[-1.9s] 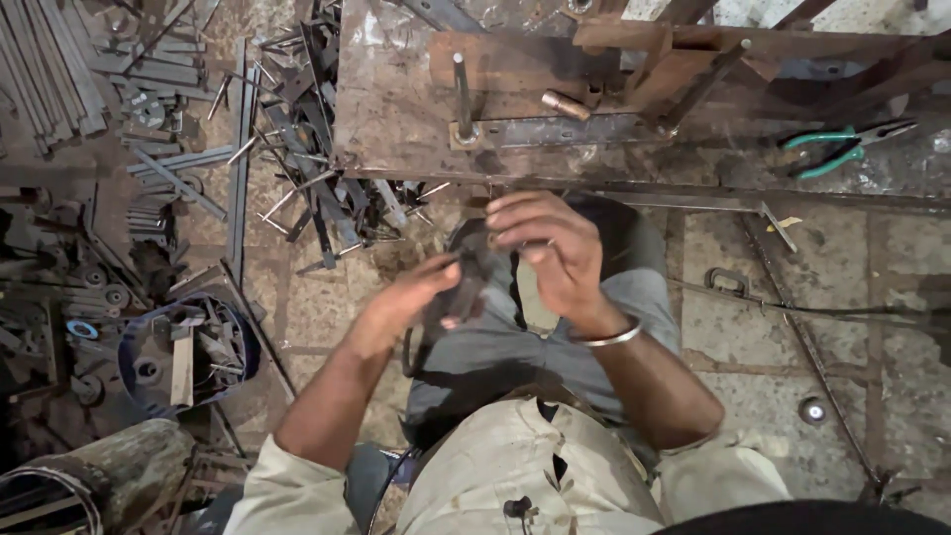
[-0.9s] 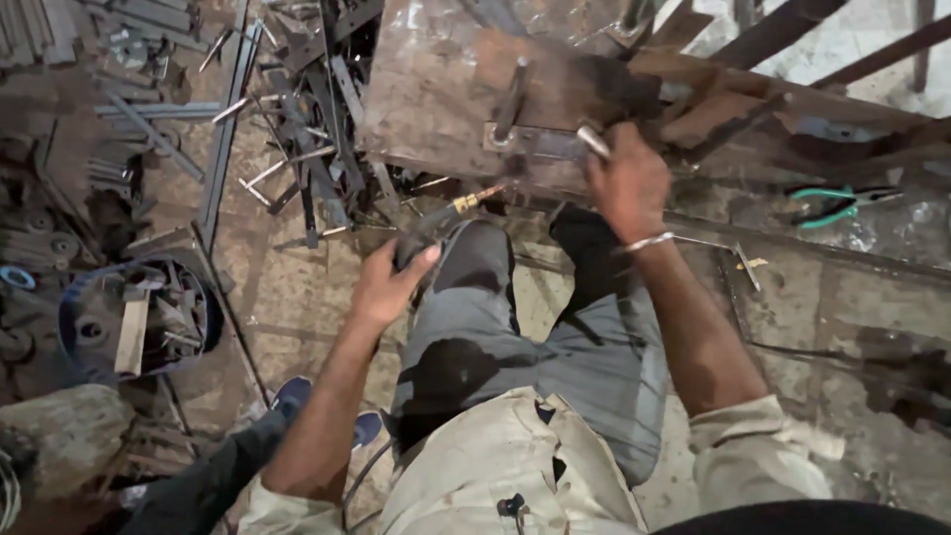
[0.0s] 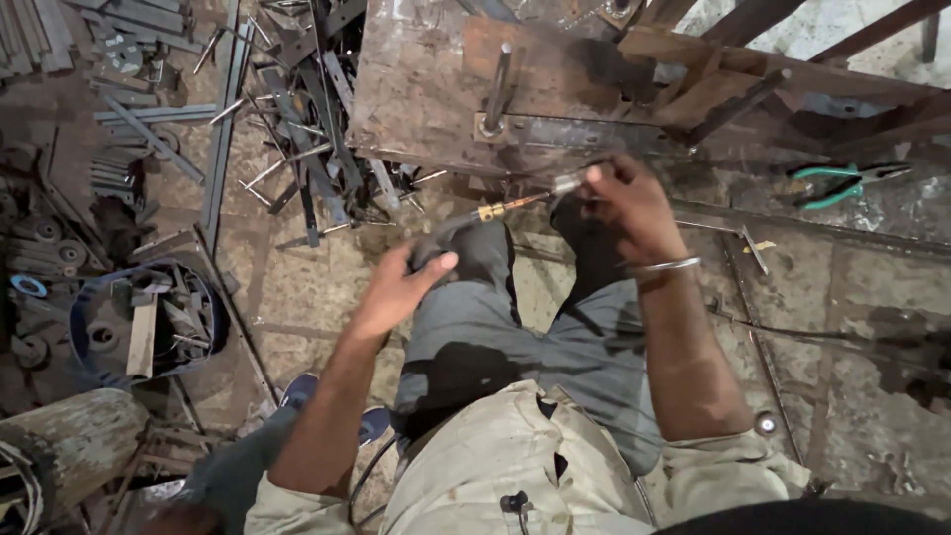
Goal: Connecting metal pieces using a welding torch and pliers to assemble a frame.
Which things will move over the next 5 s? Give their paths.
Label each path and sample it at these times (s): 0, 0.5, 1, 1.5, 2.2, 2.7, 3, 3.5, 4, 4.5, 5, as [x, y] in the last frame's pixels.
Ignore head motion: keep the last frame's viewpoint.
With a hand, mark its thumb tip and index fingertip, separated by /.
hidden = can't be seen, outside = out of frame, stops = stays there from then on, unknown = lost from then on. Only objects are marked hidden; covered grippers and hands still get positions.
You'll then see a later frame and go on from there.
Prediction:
black welding torch: [437, 241] [438, 236] [447, 233] [448, 229] [456, 232] [458, 232] [454, 229] [503, 287] [503, 257] [506, 239] [630, 167]
copper torch nozzle: [576, 180] [605, 177] [558, 186] [533, 202] [563, 220] [565, 220] [559, 218] [575, 265] [599, 221] [640, 227] [816, 180]
left hand: [450, 259]/[443, 248] [451, 256]/[449, 257] [457, 256]/[452, 247] [446, 245]/[461, 253] [472, 256]/[474, 251] [472, 258]/[473, 246] [469, 257]/[472, 249] [501, 275]/[520, 307] [488, 235]/[508, 275] [494, 214]/[509, 259] [633, 218]/[610, 165]
right hand: [593, 169]/[592, 167] [641, 163]/[620, 172] [578, 188]/[577, 169] [619, 245]/[648, 224] [593, 221]/[618, 161] [638, 191]/[624, 163] [574, 236]/[569, 215] [542, 288]/[541, 274] [593, 322]/[570, 168] [637, 176]/[652, 157] [596, 286]/[616, 276]

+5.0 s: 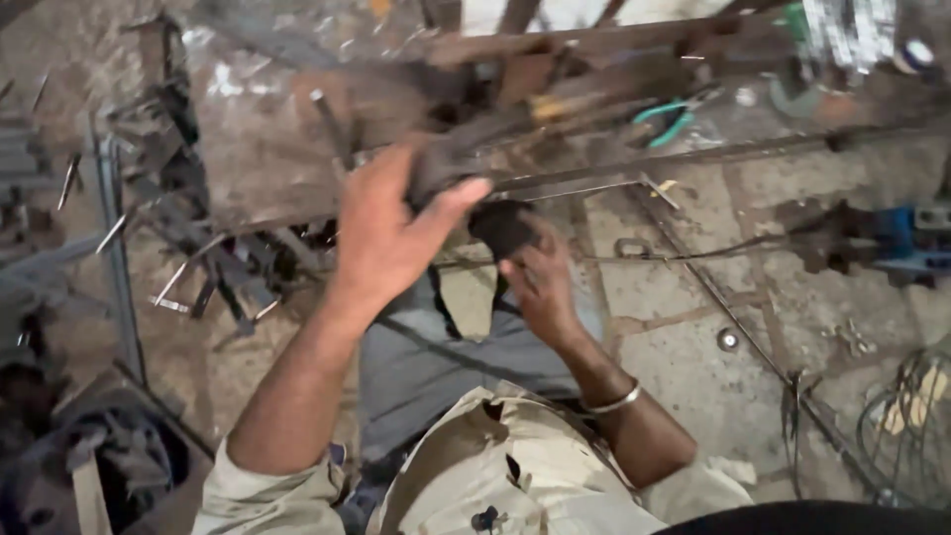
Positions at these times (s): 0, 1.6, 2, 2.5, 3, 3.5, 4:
black welding torch: [453, 149] hidden [809, 251] [551, 224] [492, 252] [490, 252] [479, 245]
copper torch nozzle: [594, 101] hidden hidden [462, 162] [422, 204] [421, 206] [404, 202]
flat steel bar with two rods: [421, 148] [421, 148] [421, 148] [421, 148] [421, 148] [389, 158] [389, 156]
left hand: [474, 191]/[438, 153] [353, 236]/[336, 226] [289, 186]/[280, 177] [366, 269]/[362, 261] [301, 185]/[259, 166] [279, 173]/[258, 181] [294, 235]/[269, 217]

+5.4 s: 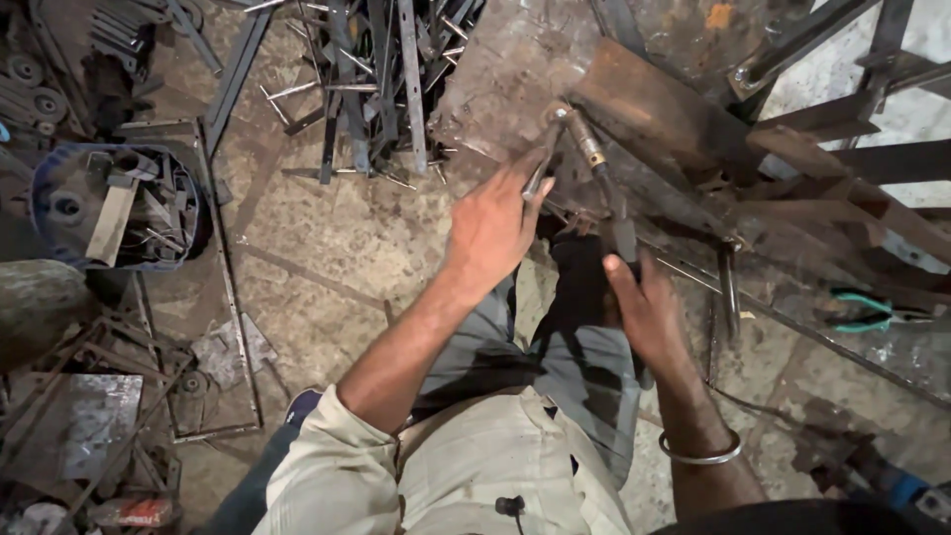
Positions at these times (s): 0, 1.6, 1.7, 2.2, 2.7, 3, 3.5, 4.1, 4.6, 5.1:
black welding torch: [618, 223] [673, 396] [678, 398] [632, 391] [634, 369] [631, 321] [639, 240] [631, 231] [636, 235] [638, 235]
copper torch nozzle: [582, 135] [686, 309] [692, 312] [625, 305] [608, 283] [598, 232] [585, 145] stops
flat steel bar with two rods: [654, 175] hidden [652, 187] [634, 191] [649, 181] [655, 176] [659, 177] [661, 175] [671, 180] [672, 174]
right hand: [612, 259]/[617, 253] [664, 429]/[669, 409] [665, 431]/[671, 410] [628, 428]/[649, 398] [636, 411]/[656, 380] [634, 363]/[653, 335] [642, 278]/[640, 295] [634, 265]/[633, 286] [637, 264]/[632, 276] [642, 268]/[639, 282]

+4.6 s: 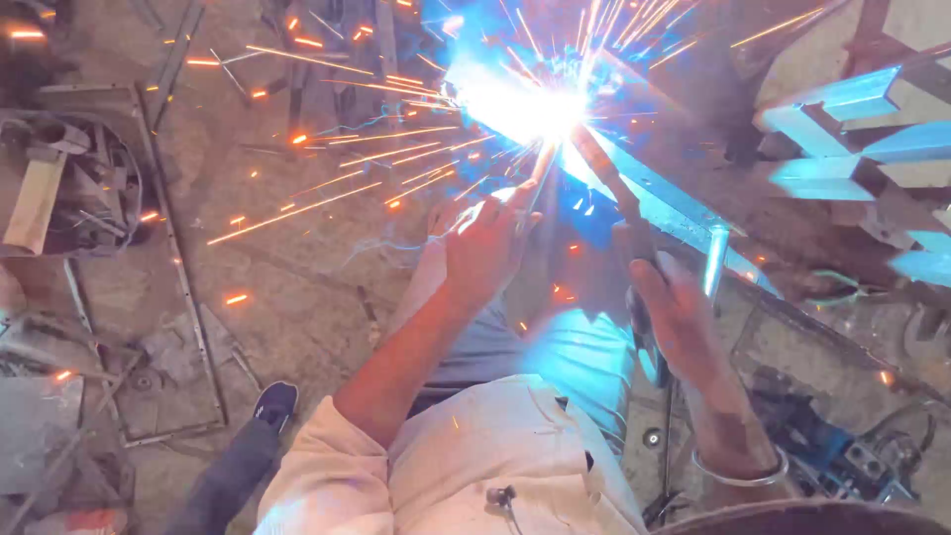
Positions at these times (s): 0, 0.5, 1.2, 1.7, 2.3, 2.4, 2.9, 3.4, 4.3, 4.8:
black welding torch: [635, 235] [638, 235] [639, 234] [639, 234] [657, 319] [639, 328] [609, 361] [679, 333] [699, 289] [714, 267]
copper torch nozzle: [587, 144] [586, 141] [593, 147] [592, 143] [666, 217] [640, 235] [597, 277] [677, 246] [675, 202] [691, 183]
flat steel bar with two rods: [654, 178] [656, 172] [658, 180] [659, 180] [648, 154] [638, 152] [662, 149] [573, 170] [566, 153] [589, 132]
left hand: [535, 216]/[531, 179] [536, 219]/[532, 181] [537, 216]/[534, 180] [538, 213]/[536, 178] [595, 104]/[578, 79] [601, 61]/[574, 55] [576, 276]/[532, 228] [486, 320]/[464, 287] [476, 303]/[452, 274] [493, 292]/[467, 297]
right hand: [637, 265]/[628, 275] [643, 269]/[635, 281] [643, 269]/[633, 283] [644, 266]/[632, 276] [657, 351]/[653, 332] [637, 366]/[640, 341] [612, 401]/[628, 371] [682, 372]/[671, 366] [709, 315]/[681, 332] [721, 296]/[699, 318]

